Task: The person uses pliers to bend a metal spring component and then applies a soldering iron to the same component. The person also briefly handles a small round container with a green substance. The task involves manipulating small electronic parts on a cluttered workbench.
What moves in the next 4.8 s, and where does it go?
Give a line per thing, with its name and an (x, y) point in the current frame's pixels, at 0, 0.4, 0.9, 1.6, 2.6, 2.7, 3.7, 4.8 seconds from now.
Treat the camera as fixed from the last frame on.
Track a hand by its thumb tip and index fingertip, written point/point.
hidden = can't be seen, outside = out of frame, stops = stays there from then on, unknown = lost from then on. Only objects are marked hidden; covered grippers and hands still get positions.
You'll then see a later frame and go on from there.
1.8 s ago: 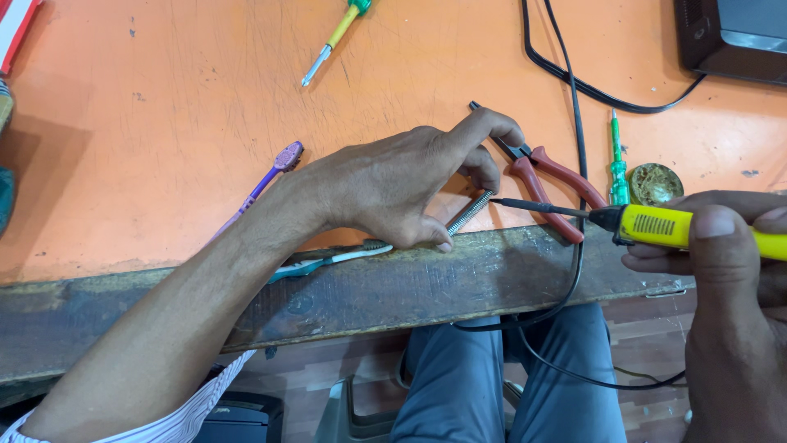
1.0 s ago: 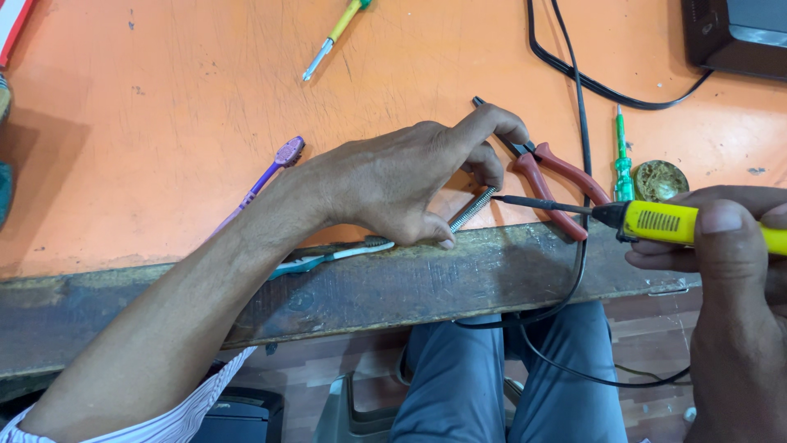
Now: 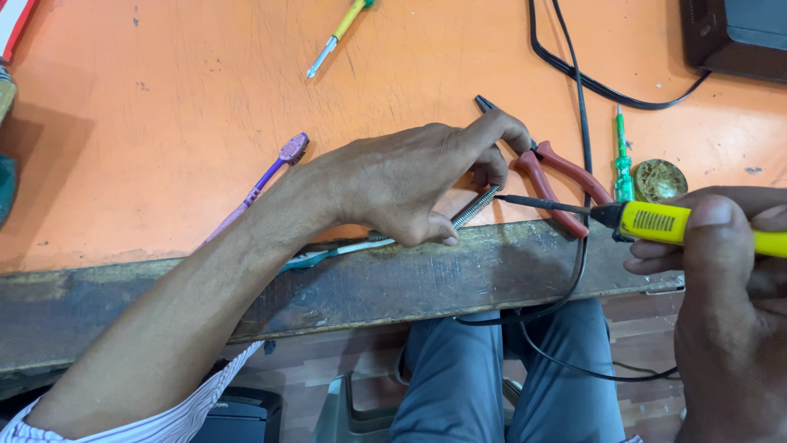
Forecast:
yellow soldering iron: (653, 221) (659, 222) (652, 219) (664, 222) (656, 232) (655, 229) (653, 230) (634, 226)
right hand: (723, 203)/(704, 221) (733, 214)/(729, 217) (720, 197)/(702, 212) (736, 203)/(681, 218) (720, 213)/(688, 218) (720, 209)/(678, 220) (710, 216)/(683, 227) (691, 231)/(722, 226)

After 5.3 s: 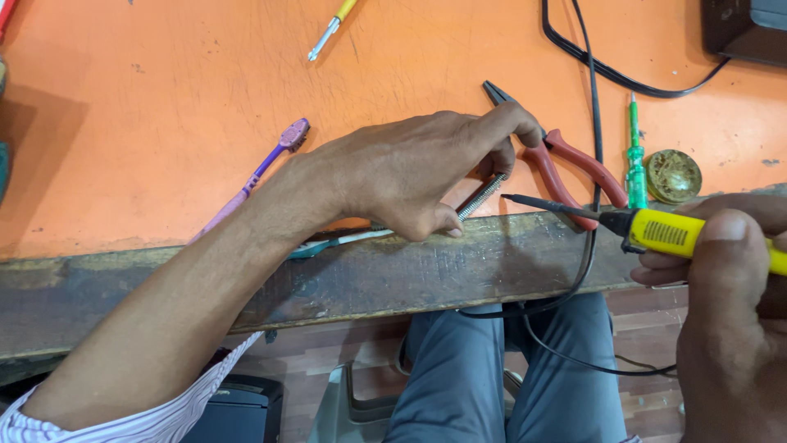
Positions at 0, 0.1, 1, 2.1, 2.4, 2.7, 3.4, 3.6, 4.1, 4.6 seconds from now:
yellow soldering iron: (665, 233) (663, 234) (655, 227) (653, 222) (652, 226) (656, 231) (652, 228) (653, 228) (640, 233) (652, 241)
right hand: (734, 216)/(700, 216) (730, 215)/(701, 220) (721, 207)/(683, 223) (717, 200)/(686, 215) (716, 209)/(678, 223) (715, 210)/(677, 223) (717, 207)/(670, 223) (717, 207)/(671, 220) (696, 217)/(696, 228) (711, 225)/(674, 238)

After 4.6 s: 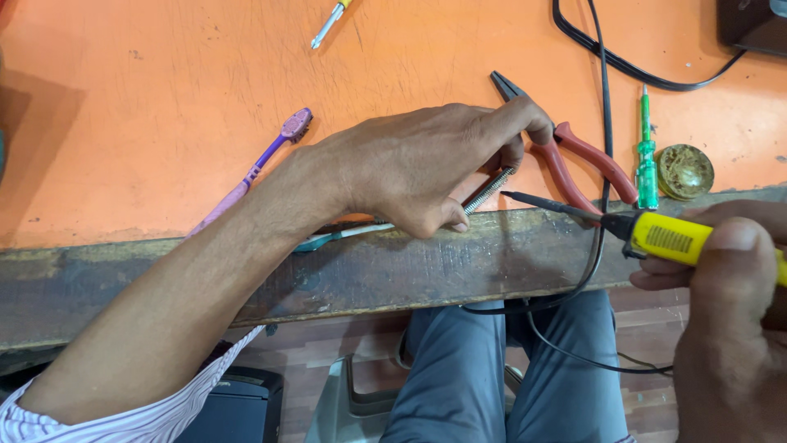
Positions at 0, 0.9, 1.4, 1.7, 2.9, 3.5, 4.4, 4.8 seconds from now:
right hand: (735, 224)/(691, 237) (728, 209)/(688, 224) (725, 223)/(689, 238) (733, 224)/(690, 232) (746, 225)/(683, 240) (733, 215)/(684, 229) (733, 220)/(679, 236) (726, 213)/(685, 224)

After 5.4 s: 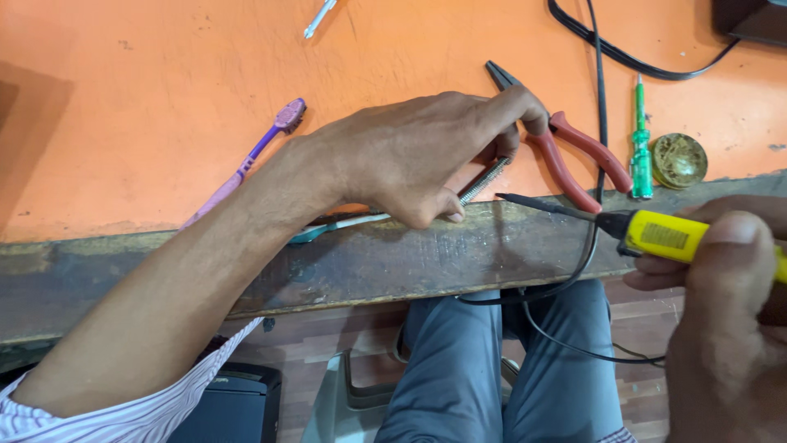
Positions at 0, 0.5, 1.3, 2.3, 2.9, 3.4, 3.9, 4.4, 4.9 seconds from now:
yellow soldering iron: (664, 236) (658, 229) (667, 235) (665, 229) (654, 227) (659, 227) (652, 225) (646, 227) (653, 231)
right hand: (734, 219)/(686, 234) (732, 220)/(676, 230) (741, 218)/(684, 234) (733, 209)/(678, 226) (726, 215)/(666, 226) (728, 208)/(673, 226) (728, 214)/(667, 229) (714, 212)/(673, 226) (723, 208)/(662, 235)

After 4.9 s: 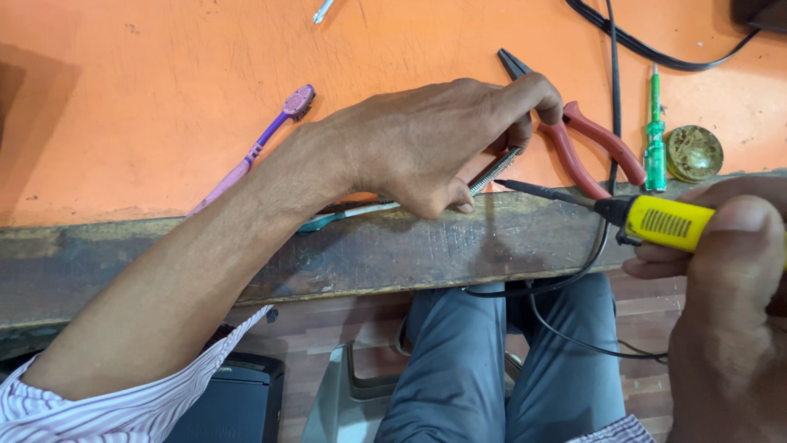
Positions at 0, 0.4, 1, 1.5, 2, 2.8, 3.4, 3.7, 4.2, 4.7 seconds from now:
yellow soldering iron: (665, 223) (654, 216) (663, 226) (657, 215) (663, 221) (649, 220) (664, 234) (656, 223) stops
left hand: (455, 204)/(546, 120) (455, 205)/(549, 120) (453, 203)/(543, 119) (456, 208)/(550, 117) (454, 205)/(545, 119) (455, 204)/(546, 120) (455, 198)/(547, 116) (464, 203)/(550, 112) (464, 196)/(554, 112) (470, 212)/(547, 111)
right hand: (741, 199)/(674, 228) (725, 203)/(680, 210) (737, 208)/(675, 224) (727, 189)/(680, 207) (739, 200)/(671, 230) (720, 203)/(671, 219) (743, 217)/(678, 240) (734, 215)/(670, 225) (735, 207)/(679, 217) (735, 227)/(747, 231)

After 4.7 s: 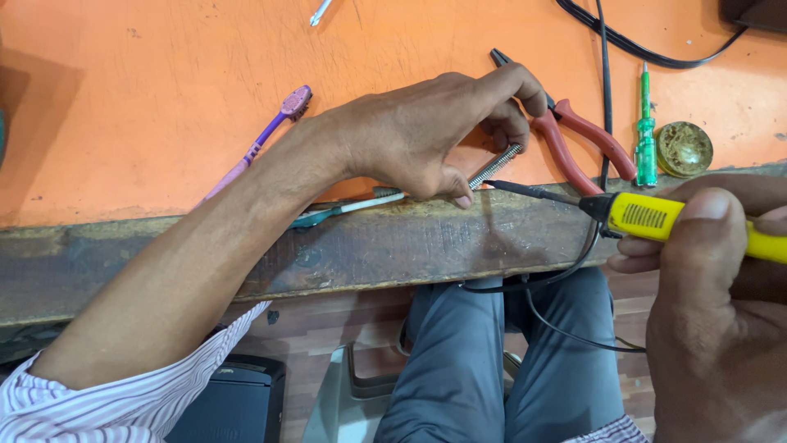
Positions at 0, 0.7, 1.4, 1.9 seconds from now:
right hand: (715, 213)/(728, 218) (714, 218)/(667, 225) (721, 205)/(667, 228) (711, 199)/(667, 220)

